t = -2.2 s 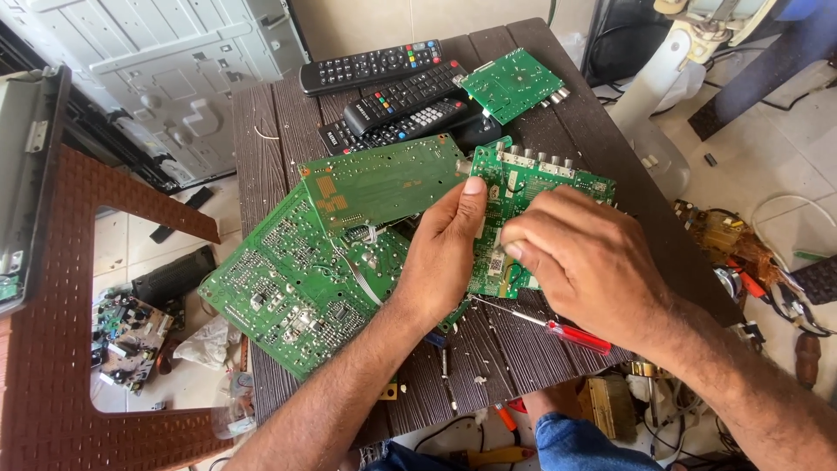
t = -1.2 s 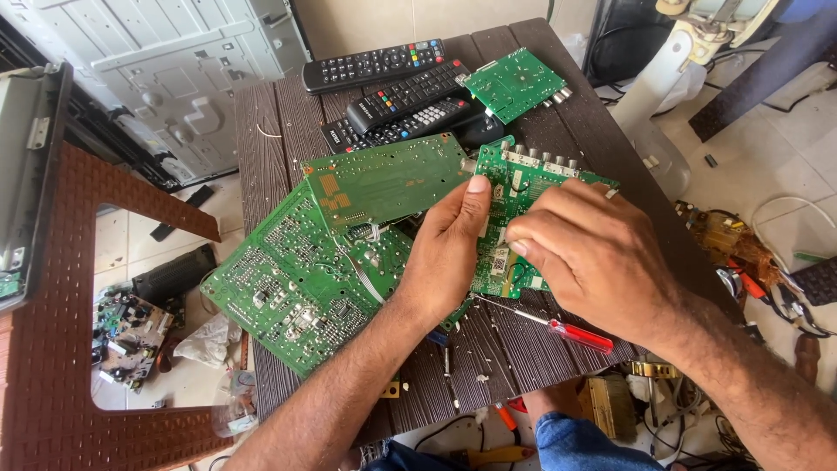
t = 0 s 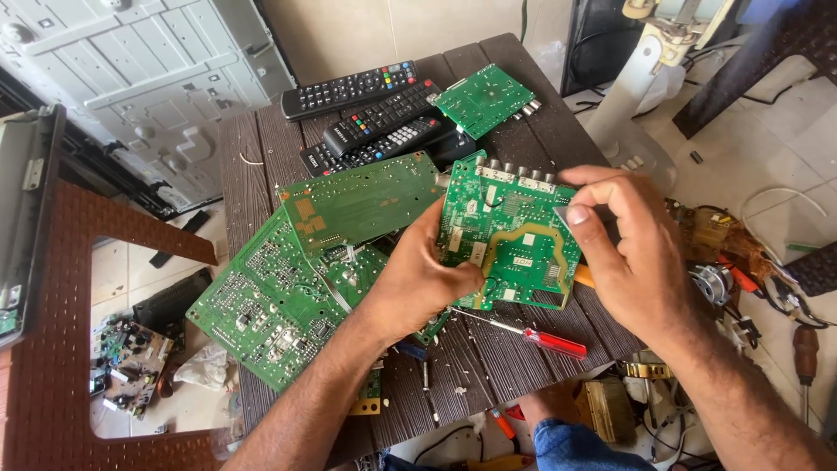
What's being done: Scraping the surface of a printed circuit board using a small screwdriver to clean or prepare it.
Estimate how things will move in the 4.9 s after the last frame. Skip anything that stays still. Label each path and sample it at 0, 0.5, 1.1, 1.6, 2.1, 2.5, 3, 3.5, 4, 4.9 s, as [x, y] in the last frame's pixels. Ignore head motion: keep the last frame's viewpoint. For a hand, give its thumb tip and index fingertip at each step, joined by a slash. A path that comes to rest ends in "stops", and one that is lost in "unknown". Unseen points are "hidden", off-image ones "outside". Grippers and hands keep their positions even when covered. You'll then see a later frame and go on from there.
left hand: [482, 277]/[496, 212] [486, 276]/[497, 222] [480, 276]/[491, 197] [479, 278]/[496, 211] [489, 278]/[495, 206] [491, 276]/[495, 214] [495, 277]/[496, 207] [475, 279]/[496, 213] [470, 282]/[498, 214] [491, 258]/[495, 209]

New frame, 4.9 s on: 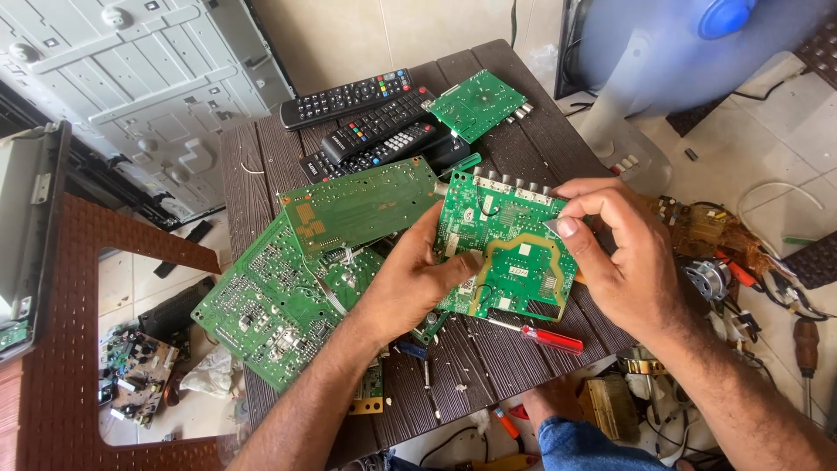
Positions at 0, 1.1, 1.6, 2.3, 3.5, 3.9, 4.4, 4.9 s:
flat gray metal blade: [555, 226] [553, 228] [551, 229] [550, 231] [547, 230] [557, 245] [490, 257] [487, 252]
left hand: [485, 256]/[488, 209] [477, 283]/[475, 198] [476, 282]/[489, 218] [471, 283]/[490, 222] [482, 238]/[490, 218] [419, 196]/[445, 195] [420, 200]/[445, 198] [428, 206]/[449, 200]
right hand: [567, 219]/[565, 219] [566, 221]/[564, 220] [564, 222]/[563, 220] [563, 224]/[562, 223] [561, 223]/[560, 222] [567, 247]/[568, 241] [497, 254]/[499, 254] [496, 248]/[500, 248]

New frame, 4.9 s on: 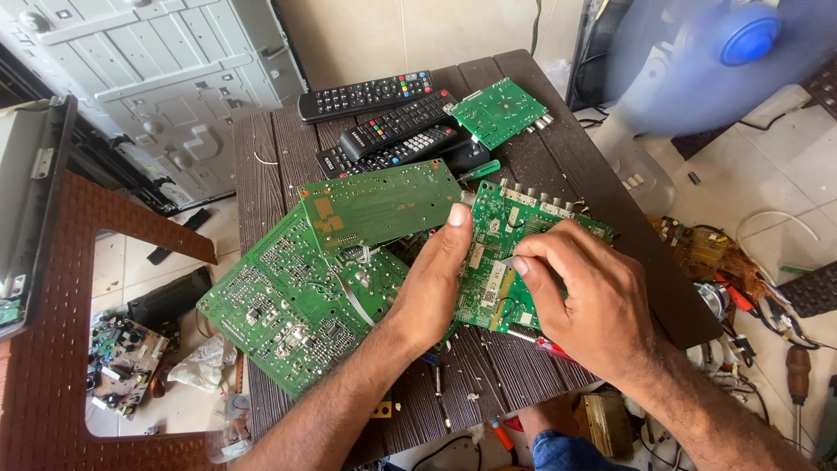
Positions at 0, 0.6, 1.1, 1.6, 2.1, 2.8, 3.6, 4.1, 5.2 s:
green circuit board with tan stripe and row of jacks: [526, 262] [526, 262] [527, 262] [526, 257] [525, 256] [526, 256] [521, 255] [522, 254] [516, 246]
left hand: [459, 209]/[470, 205] [464, 213]/[486, 208] [462, 212]/[473, 207] [460, 210]/[472, 201] [464, 212]/[479, 253] [466, 215]/[462, 252] [463, 216]/[461, 252] [458, 215]/[450, 252] [447, 211]/[456, 269]
right hand: [520, 257]/[524, 258] [519, 257]/[522, 262] [509, 277]/[514, 281] [517, 256]/[520, 254] [514, 251]/[520, 254] [516, 250]/[522, 258] [508, 250]/[513, 260] [504, 253]/[511, 258] [503, 259]/[501, 260]

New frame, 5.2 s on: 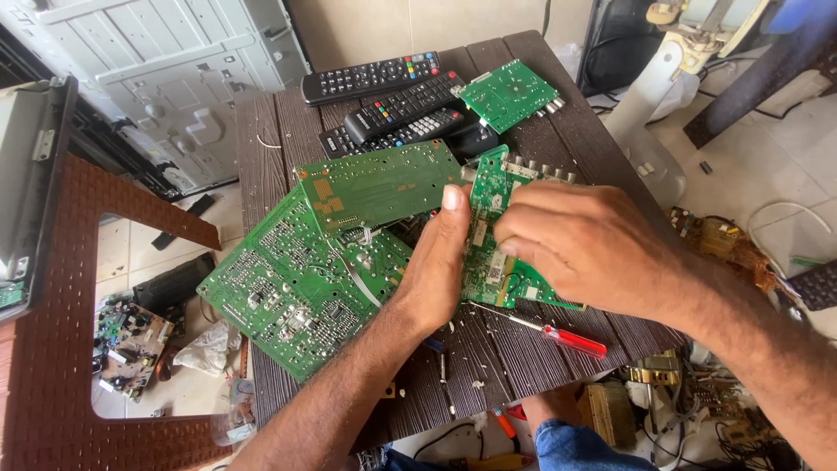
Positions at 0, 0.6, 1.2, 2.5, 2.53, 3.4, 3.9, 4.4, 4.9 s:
left hand: [455, 196]/[463, 256] [459, 200]/[460, 238] [458, 194]/[504, 222] [462, 201]/[457, 238] [462, 202]/[457, 238] [463, 202]/[470, 239] [465, 207]/[467, 242] [463, 205]/[464, 244] [461, 200]/[455, 240]
right hand: [511, 247]/[509, 247] [518, 233]/[524, 243] [520, 231]/[525, 240] [519, 232]/[530, 242] [519, 233]/[528, 242] [519, 233]/[526, 242] [519, 242]/[520, 244] [517, 241]/[527, 249] [529, 239]/[535, 246]

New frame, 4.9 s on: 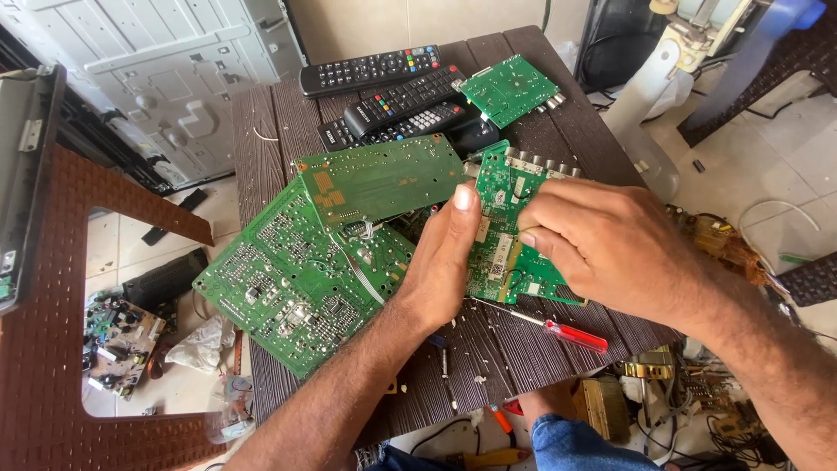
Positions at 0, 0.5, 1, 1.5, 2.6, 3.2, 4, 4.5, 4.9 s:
left hand: [466, 191]/[458, 232] [467, 193]/[465, 233] [468, 197]/[465, 234] [467, 188]/[525, 199] [466, 192]/[460, 229] [467, 192]/[458, 230] [466, 191]/[463, 230] [466, 192]/[465, 234] [476, 197]/[505, 190]
right hand: [532, 233]/[538, 239] [523, 232]/[536, 240] [522, 235]/[532, 246] [525, 246]/[522, 245] [516, 236]/[531, 243] [526, 236]/[529, 234] [522, 236]/[522, 242] [535, 237]/[520, 244] [572, 216]/[573, 219]

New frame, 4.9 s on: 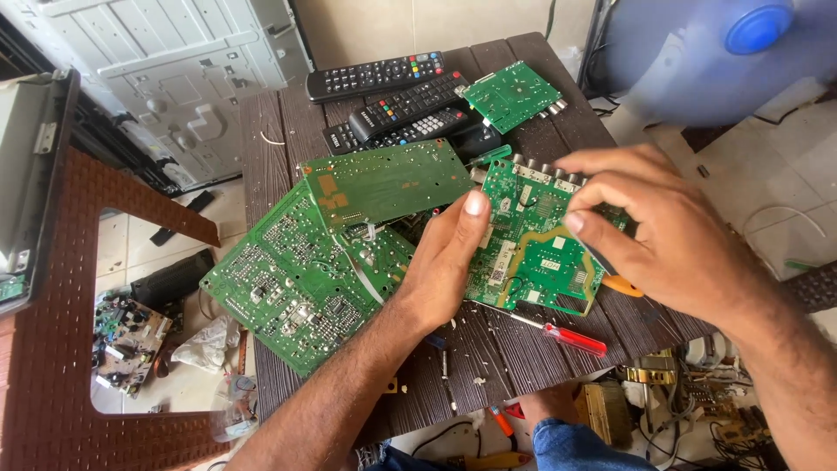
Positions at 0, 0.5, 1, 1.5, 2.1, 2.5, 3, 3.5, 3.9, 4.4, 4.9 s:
green circuit board with tan stripe and row of jacks: [539, 239] [569, 214] [576, 214] [578, 218] [590, 213] [578, 218] [550, 226] stops
flat gray metal blade: [599, 255] [621, 243] [624, 250] [623, 251] [634, 244] [629, 246] [705, 223] [638, 248] [548, 240] [530, 229] [529, 222]
left hand: [477, 200]/[507, 194] [508, 222]/[509, 171] [546, 230]/[544, 224] [543, 235]/[544, 233] [536, 238]/[532, 238] [490, 186]/[506, 178] [487, 193]/[480, 230] [509, 197]/[495, 226] [548, 233]/[526, 206] [539, 233]/[522, 210] [544, 235]/[512, 214]
right hand: [573, 220]/[575, 223] [602, 197]/[602, 200] [607, 201]/[607, 204] [612, 200]/[609, 206] [619, 198]/[622, 201] [618, 203]/[618, 206] [727, 188]/[733, 192] [649, 224]/[645, 211] [543, 203]/[548, 197] [553, 218]/[555, 216] [529, 217]/[540, 208]

